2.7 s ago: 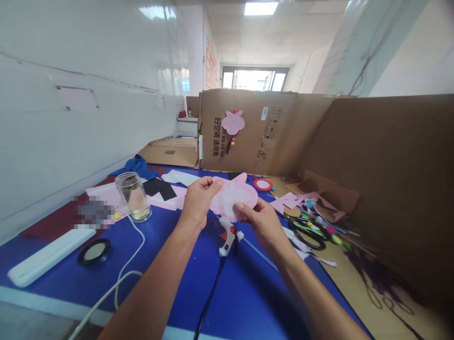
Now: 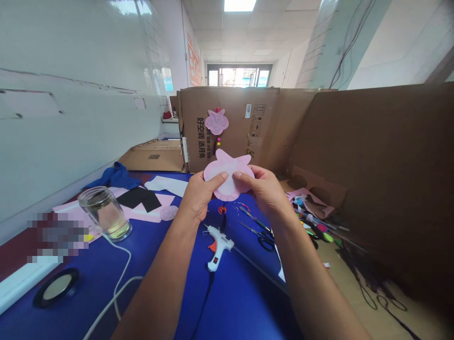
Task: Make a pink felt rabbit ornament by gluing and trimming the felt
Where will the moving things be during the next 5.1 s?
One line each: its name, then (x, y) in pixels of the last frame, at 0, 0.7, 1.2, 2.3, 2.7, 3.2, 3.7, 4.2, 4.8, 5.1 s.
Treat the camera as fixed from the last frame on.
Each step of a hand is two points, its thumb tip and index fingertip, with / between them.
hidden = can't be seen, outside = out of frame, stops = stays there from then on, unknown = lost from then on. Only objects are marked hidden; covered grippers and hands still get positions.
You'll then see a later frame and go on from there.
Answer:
pink felt rabbit ornament with tassel: (229, 177) (218, 164) (211, 159) (214, 159) (214, 159) (216, 160) (225, 167) (227, 168) (291, 160) (282, 159)
left hand: (232, 174)/(228, 170) (225, 169)/(220, 167) (219, 165)/(213, 163) (223, 166)/(216, 162) (222, 166)/(216, 163) (224, 168)/(218, 164) (231, 173)/(226, 169) (225, 170)/(221, 167) (243, 175)/(242, 176) (246, 177)/(244, 175)
right hand: (234, 174)/(235, 176) (225, 178)/(226, 171) (227, 176)/(226, 177) (214, 182)/(217, 186) (214, 182)/(217, 187) (215, 180)/(217, 183) (235, 167)/(238, 170) (236, 168)/(238, 170) (257, 164)/(261, 150) (257, 163)/(253, 156)

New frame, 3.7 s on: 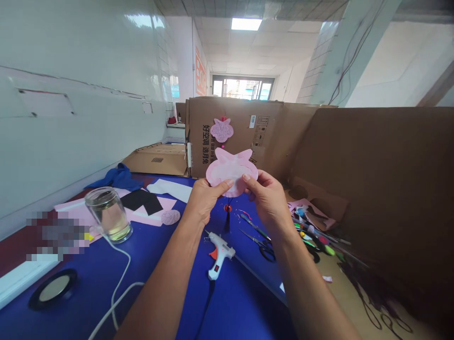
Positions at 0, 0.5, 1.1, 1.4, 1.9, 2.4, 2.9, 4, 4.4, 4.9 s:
pink felt rabbit ornament with tassel: (232, 174) (234, 175) (297, 171) (289, 169) (257, 168) (247, 167) (250, 171) (244, 178) (237, 183) (235, 183)
left hand: (239, 181)/(233, 176) (233, 176)/(228, 173) (253, 183)/(249, 183) (255, 185)/(252, 183) (269, 197)/(261, 179) (241, 180)/(239, 179) (243, 175)/(235, 183) (222, 161)/(229, 173) (241, 178)/(232, 183) (239, 178)/(231, 180)
right hand: (243, 175)/(244, 177) (243, 176)/(245, 177) (264, 173)/(267, 159) (264, 172)/(260, 164) (260, 168)/(255, 166) (257, 169)/(260, 163) (253, 173)/(256, 165) (244, 176)/(249, 166) (239, 182)/(244, 167) (238, 183)/(242, 168)

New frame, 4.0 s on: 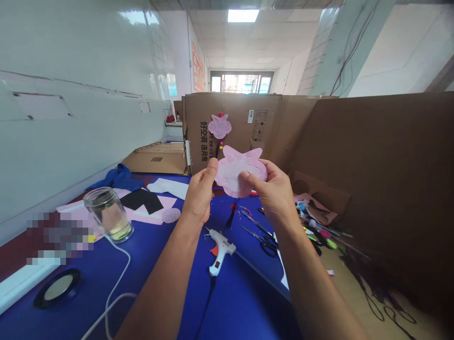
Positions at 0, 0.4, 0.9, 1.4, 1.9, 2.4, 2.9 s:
pink felt rabbit ornament with tassel: (240, 174) (233, 179) (232, 179) (229, 180) (232, 183) (237, 180) (240, 181)
left hand: (217, 157)/(226, 169) (237, 173)/(229, 179) (235, 174)/(228, 176) (235, 175)/(226, 175) (234, 175)/(227, 181) (165, 178)/(158, 173) (125, 203)/(93, 197)
right hand: (241, 172)/(246, 161) (235, 178)/(241, 162) (234, 179)/(239, 163) (232, 179)/(236, 165) (232, 181)/(236, 170) (236, 179)/(242, 168) (240, 178)/(244, 167)

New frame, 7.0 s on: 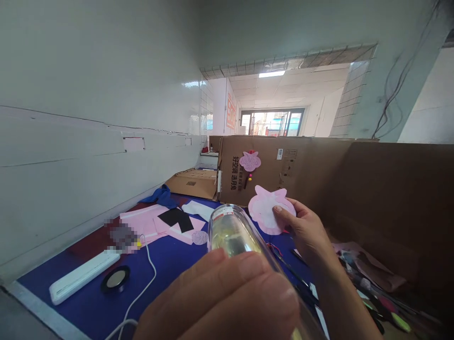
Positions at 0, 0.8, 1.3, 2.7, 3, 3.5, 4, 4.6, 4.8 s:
clear glass cup of tea: hidden hidden (174, 230) (164, 226) stops

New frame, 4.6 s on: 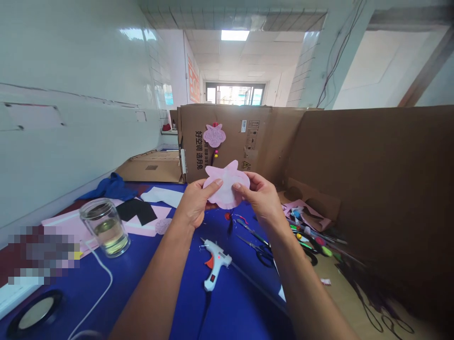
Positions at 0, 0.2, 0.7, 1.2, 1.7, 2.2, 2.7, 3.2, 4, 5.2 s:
pink felt rabbit ornament with tassel: (226, 186) (232, 182) (225, 176) (222, 176) (223, 177) (228, 179) (227, 179) (226, 175) (227, 174) (230, 179)
right hand: (234, 184)/(236, 175) (239, 180)/(241, 173) (233, 185)/(234, 178) (228, 187)/(231, 180) (226, 191)/(231, 183) (226, 192)/(232, 186) (227, 192)/(233, 183) (230, 186)/(236, 181) (232, 184)/(236, 178) (238, 181)/(242, 172)

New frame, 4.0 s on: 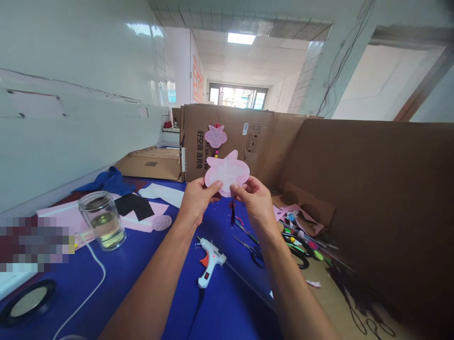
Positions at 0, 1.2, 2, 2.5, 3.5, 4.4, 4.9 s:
pink felt rabbit ornament with tassel: (227, 175) (229, 179) (233, 185) (236, 187) (229, 195) (230, 196) (233, 196)
left hand: (228, 180)/(222, 181) (229, 181)/(223, 182) (234, 186)/(228, 188) (237, 188)/(230, 189) (232, 184)/(226, 184) stops
right hand: (231, 185)/(235, 179) (238, 182)/(241, 173) (250, 175)/(253, 170) (247, 177)/(250, 170) (235, 183)/(239, 175) (250, 172)/(248, 171) (260, 170)/(256, 170)

